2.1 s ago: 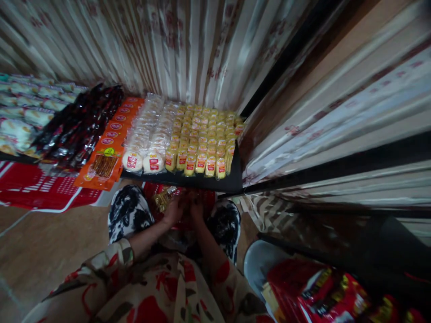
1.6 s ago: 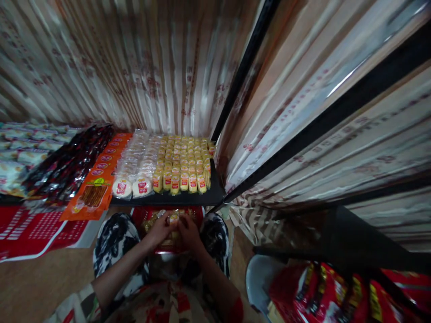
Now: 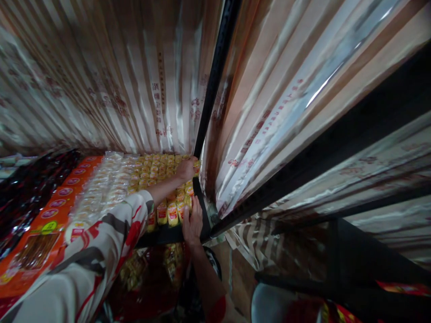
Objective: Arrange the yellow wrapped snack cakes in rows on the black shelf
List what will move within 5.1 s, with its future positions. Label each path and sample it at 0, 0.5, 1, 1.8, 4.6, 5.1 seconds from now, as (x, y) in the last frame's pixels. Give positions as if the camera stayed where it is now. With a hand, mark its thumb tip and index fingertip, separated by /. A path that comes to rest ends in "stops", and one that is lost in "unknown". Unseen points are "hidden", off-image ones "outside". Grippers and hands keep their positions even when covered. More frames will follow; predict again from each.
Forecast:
left hand: (196, 168)/(198, 161) (195, 172)/(198, 172) (194, 168)/(197, 166) (147, 283)/(153, 283) unknown
right hand: (189, 207)/(194, 197) (190, 208)/(194, 197) (191, 208)/(194, 198) (183, 240)/(181, 228) unknown

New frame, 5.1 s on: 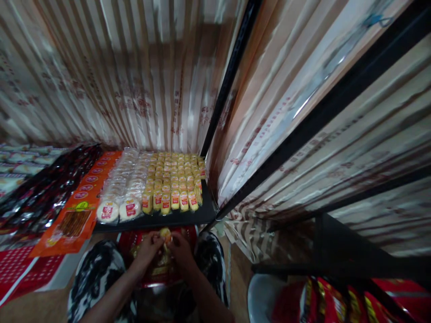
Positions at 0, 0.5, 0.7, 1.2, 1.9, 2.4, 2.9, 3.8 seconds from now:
yellow wrapped snack cake: (166, 237) (174, 220) (184, 208) (203, 185) (206, 172) (205, 171) (205, 171) (203, 174)
left hand: (166, 236)/(163, 236) (175, 219)/(174, 216) (184, 209)/(184, 204) (202, 182)/(204, 175) (206, 170)/(209, 165) (205, 173)/(205, 170) (204, 172)/(205, 170) (196, 208)/(203, 207)
right hand: (166, 241)/(167, 235) (179, 224)/(178, 216) (187, 215)/(188, 206) (206, 193)/(213, 186) (205, 190)/(211, 181) (205, 184)/(206, 178) (205, 182)/(202, 179) (204, 208)/(197, 205)

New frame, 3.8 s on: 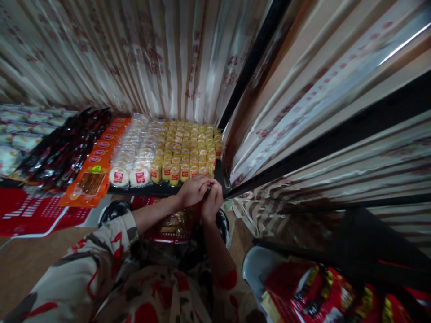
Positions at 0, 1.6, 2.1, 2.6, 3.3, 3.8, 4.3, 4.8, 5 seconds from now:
yellow wrapped snack cake: hidden hidden hidden (167, 207) (179, 197) (213, 170) (225, 148) stops

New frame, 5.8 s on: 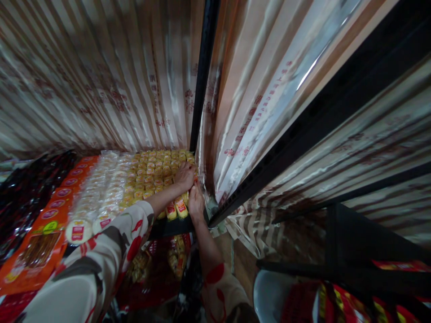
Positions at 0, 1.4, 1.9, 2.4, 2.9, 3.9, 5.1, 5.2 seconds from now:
left hand: (194, 174)/(195, 172) (187, 196)/(182, 194) (182, 194)/(187, 190) (178, 222)/(188, 221) (176, 238)/(186, 235) (171, 236)/(179, 235) (165, 236)/(174, 230) (164, 237)/(173, 231)
right hand: (195, 188)/(195, 182) (191, 203)/(193, 193) (191, 202)/(196, 192) (188, 199)/(194, 189) (188, 200)/(193, 190) (180, 217)/(184, 205) (182, 209)/(181, 205) (182, 212)/(181, 207)

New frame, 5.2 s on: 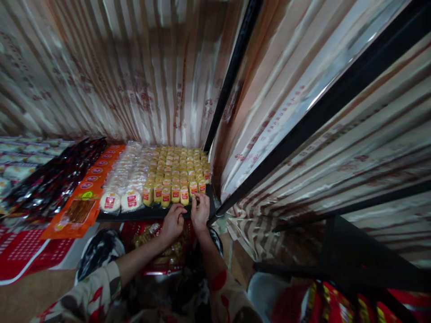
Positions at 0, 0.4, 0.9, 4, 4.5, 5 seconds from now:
left hand: (179, 217)/(187, 213) (180, 219)/(188, 216) (182, 213)/(188, 204) (147, 238)/(145, 233) unknown

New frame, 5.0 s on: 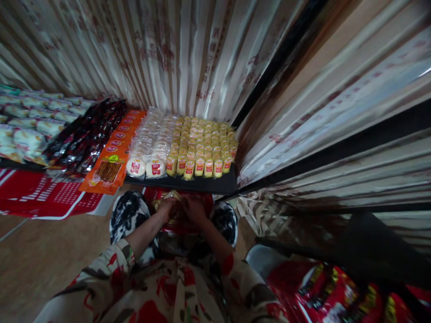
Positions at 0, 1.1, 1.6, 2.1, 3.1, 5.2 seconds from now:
yellow wrapped snack cake: (172, 196) (195, 186) (214, 163) (230, 150) (227, 158) (238, 164)
left hand: (179, 203)/(180, 202) (196, 191)/(190, 180) (221, 168)/(221, 158) (240, 150)/(241, 141) (237, 156)/(238, 151) (175, 203)/(175, 204)
right hand: (184, 205)/(182, 197) (210, 195)/(206, 191) (225, 186)/(230, 174) (220, 176)/(228, 164) (221, 176)/(229, 167) unknown

